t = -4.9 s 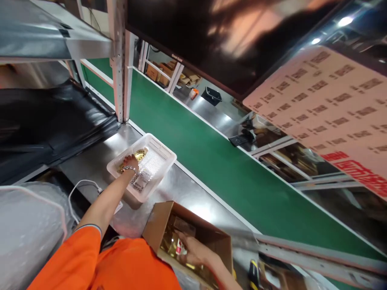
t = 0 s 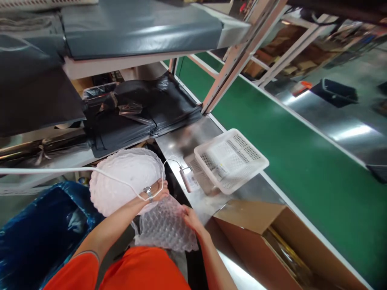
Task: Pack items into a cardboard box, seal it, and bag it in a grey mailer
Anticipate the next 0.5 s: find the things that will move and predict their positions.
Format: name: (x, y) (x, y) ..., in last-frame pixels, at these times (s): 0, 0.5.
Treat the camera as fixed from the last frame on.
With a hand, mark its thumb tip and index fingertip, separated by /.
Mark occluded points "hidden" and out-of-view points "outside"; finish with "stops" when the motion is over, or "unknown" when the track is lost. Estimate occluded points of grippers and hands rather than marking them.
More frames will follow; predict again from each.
right hand: (178, 214)/(176, 213) (172, 196)/(172, 205)

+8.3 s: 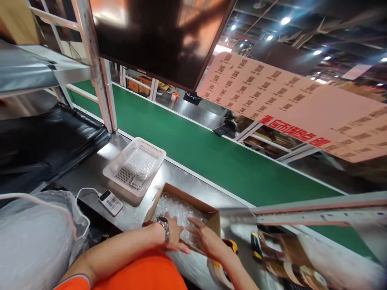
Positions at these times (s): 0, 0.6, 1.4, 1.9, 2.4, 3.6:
brown cardboard box: (183, 217) (184, 221) (182, 219) (181, 221) (182, 223) (174, 225)
left hand: (190, 256)/(183, 227) (190, 258)/(183, 228) (171, 223)/(168, 197) (171, 235)/(163, 222) (170, 220)/(161, 189) (169, 245)/(179, 223)
right hand: (194, 240)/(184, 227) (220, 231)/(217, 216) (191, 224)/(200, 214) (190, 226)/(200, 219) unknown

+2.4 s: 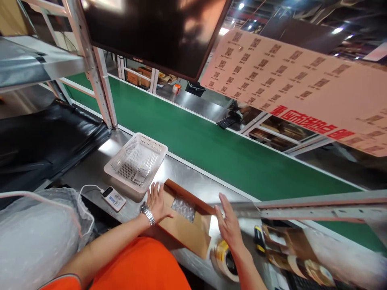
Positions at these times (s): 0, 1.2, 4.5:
brown cardboard box: (184, 219) (176, 221) (170, 220)
yellow tape dispenser: (226, 259) (226, 259) (189, 231)
left hand: (173, 216)/(163, 186) (171, 241)/(182, 219) (156, 174)/(159, 179)

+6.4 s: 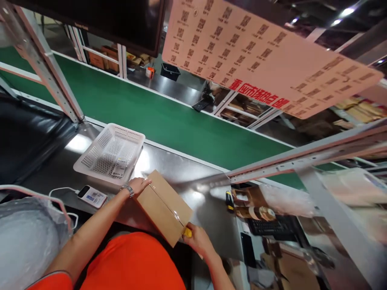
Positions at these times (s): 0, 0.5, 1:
yellow tape dispenser: (188, 233) (205, 223) (192, 217)
right hand: (187, 236)/(182, 228) (204, 220)/(209, 217) (189, 231)/(190, 215)

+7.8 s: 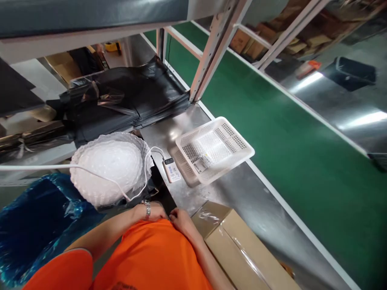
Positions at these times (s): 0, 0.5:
left hand: (160, 217)/(166, 224) (160, 213)/(160, 217)
right hand: (171, 215)/(169, 214) (170, 178)/(179, 171)

